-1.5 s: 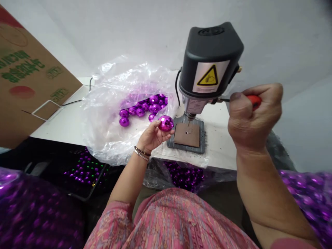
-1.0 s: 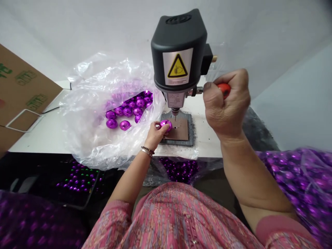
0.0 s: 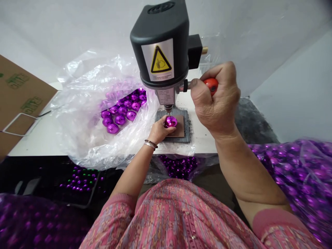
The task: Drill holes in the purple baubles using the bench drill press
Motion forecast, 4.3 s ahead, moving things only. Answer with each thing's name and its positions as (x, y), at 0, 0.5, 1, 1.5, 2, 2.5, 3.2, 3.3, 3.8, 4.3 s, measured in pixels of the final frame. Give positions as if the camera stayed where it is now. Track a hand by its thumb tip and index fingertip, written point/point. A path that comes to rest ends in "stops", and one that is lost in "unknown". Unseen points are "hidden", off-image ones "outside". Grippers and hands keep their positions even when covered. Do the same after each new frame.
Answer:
drill press feed lever with red handle: (210, 85) (208, 97) (205, 107) (202, 113) (208, 101) (218, 69) (216, 62) (216, 51) (216, 35) (217, 37)
shiny purple bauble: (171, 122) (170, 122) (170, 122) (169, 123) (168, 123) (166, 150) hidden hidden hidden hidden
shiny purple bauble: (131, 116) (131, 116) (131, 116) (131, 116) (131, 116) (135, 117) (141, 119) (153, 121) (165, 120) (169, 121)
left hand: (175, 128)/(170, 117) (176, 127)/(171, 118) (176, 128)/(171, 118) (175, 128)/(171, 116) (175, 128)/(170, 116) (132, 122)/(136, 115) (144, 115)/(150, 115) (155, 118)/(160, 119) (169, 123)/(166, 118) (173, 126)/(168, 117)
right hand: (195, 76)/(201, 83) (194, 93)/(200, 93) (193, 103)/(197, 103) (191, 110)/(195, 107) (198, 94)/(200, 98) (200, 64)/(207, 72) (201, 59)/(208, 66) (201, 48)/(210, 57) (199, 30)/(213, 40) (199, 30)/(214, 40)

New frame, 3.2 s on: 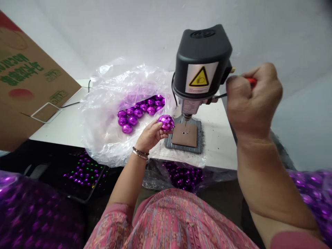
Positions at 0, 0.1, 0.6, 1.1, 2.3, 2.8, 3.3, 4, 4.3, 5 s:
drill press feed lever with red handle: (250, 82) (251, 72) (252, 58) (253, 60) (229, 122) (226, 126) (241, 104) (245, 98) (245, 96) (254, 58)
shiny purple bauble: (166, 123) (173, 126) (179, 127) (182, 129) (185, 130) (185, 130) (185, 130) hidden hidden hidden
shiny purple bauble: hidden hidden hidden hidden hidden hidden hidden (151, 111) (153, 108) (175, 135)
left hand: (163, 119)/(167, 120) (173, 124)/(176, 125) (183, 130)/(180, 125) (186, 133)/(183, 124) (188, 135)/(184, 123) (187, 136)/(183, 123) (187, 137)/(184, 124) (151, 107)/(151, 107) (153, 102)/(154, 104) (178, 139)/(175, 127)
right hand: (234, 77)/(240, 84) (235, 68)/(244, 77) (234, 52)/(250, 63) (235, 52)/(251, 63) (217, 117)/(222, 117) (217, 120)/(220, 119) (227, 99)/(230, 104) (226, 92)/(236, 98) (226, 92)/(235, 98) (235, 53)/(244, 65)

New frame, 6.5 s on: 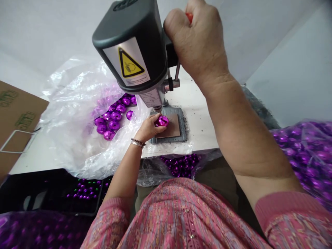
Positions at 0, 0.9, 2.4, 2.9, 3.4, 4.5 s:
drill press feed lever with red handle: (189, 19) (193, 80) (194, 94) (195, 81) (194, 72) (189, 19)
shiny purple bauble: (162, 122) (162, 123) (158, 125) (158, 166) hidden hidden
shiny purple bauble: (130, 115) (130, 115) (130, 115) (130, 115) (123, 112) (161, 122)
left hand: (164, 127)/(162, 115) (168, 129)/(165, 115) (169, 130)/(166, 115) (125, 116)/(125, 111) (132, 116)/(120, 106) (164, 128)/(160, 117)
right hand: (174, 11)/(189, 25) (176, 77)/(187, 80) (179, 93)/(182, 97) (177, 81)/(186, 84) (176, 69)/(185, 76) (170, 11)/(189, 27)

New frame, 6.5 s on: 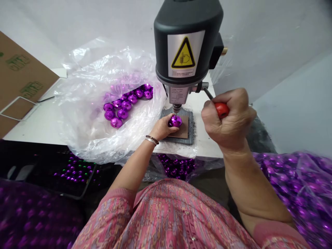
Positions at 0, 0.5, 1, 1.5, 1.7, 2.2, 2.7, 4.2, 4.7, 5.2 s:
drill press feed lever with red handle: (221, 109) (219, 110) (217, 115) (209, 122) (232, 90) (239, 78) (238, 80) hidden hidden (238, 34)
shiny purple bauble: (175, 122) (175, 122) (176, 122) (174, 122) (173, 122) (176, 161) hidden hidden hidden hidden
shiny purple bauble: (116, 122) (116, 122) (116, 122) (116, 122) (116, 122) (116, 122) (117, 114) (6, 135) hidden hidden
shiny purple bauble: hidden hidden hidden hidden hidden hidden hidden (120, 119) (124, 115) (165, 121)
left hand: (178, 128)/(176, 115) (178, 128)/(176, 116) (178, 128)/(176, 115) (178, 128)/(177, 116) (177, 129)/(176, 116) (144, 118)/(145, 109) (123, 115)/(118, 110) (14, 128)/(39, 123) (128, 112)/(127, 116) (166, 127)/(161, 116)
right hand: (209, 102)/(213, 104) (209, 103)/(210, 105) (206, 109)/(209, 109) (203, 113)/(205, 115) (216, 85)/(220, 91) (220, 70)/(227, 82) (220, 70)/(223, 81) unknown

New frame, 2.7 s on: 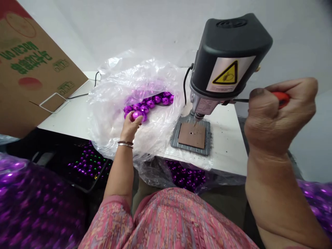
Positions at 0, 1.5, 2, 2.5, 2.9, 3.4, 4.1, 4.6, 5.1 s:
drill press feed lever with red handle: (280, 98) hidden hidden (281, 54) (292, 46) (294, 46) (295, 69) (253, 125) (246, 131)
shiny purple bauble: (138, 116) (55, 124) hidden hidden hidden hidden hidden hidden hidden
shiny purple bauble: hidden (140, 121) (143, 117) (186, 128) (188, 127) (194, 129) stops
left hand: (143, 117)/(139, 112) (61, 119)/(78, 116) (147, 115)/(145, 118) (185, 134)/(180, 122) (189, 133)/(184, 124) (191, 136)/(192, 122) (196, 135)/(193, 122) stops

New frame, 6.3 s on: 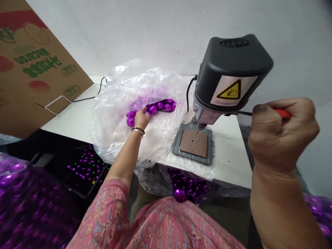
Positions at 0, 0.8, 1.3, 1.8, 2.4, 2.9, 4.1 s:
drill press feed lever with red handle: (281, 115) (286, 101) (286, 64) (289, 68) (257, 138) (250, 143) (281, 110)
shiny purple bauble: (147, 112) (188, 137) (192, 135) (197, 137) (197, 138) (197, 138) (198, 201)
left hand: (150, 114)/(149, 109) (191, 141)/(183, 132) (193, 141)/(188, 131) (196, 144)/(193, 129) (198, 145)/(196, 132) (197, 145)/(196, 131) (140, 113)/(139, 112)
right hand: (257, 107)/(262, 113) (267, 92)/(270, 103) (272, 56)/(287, 70) (271, 59)/(291, 73) (244, 128)/(247, 130) (239, 135)/(242, 135) (259, 103)/(263, 106)

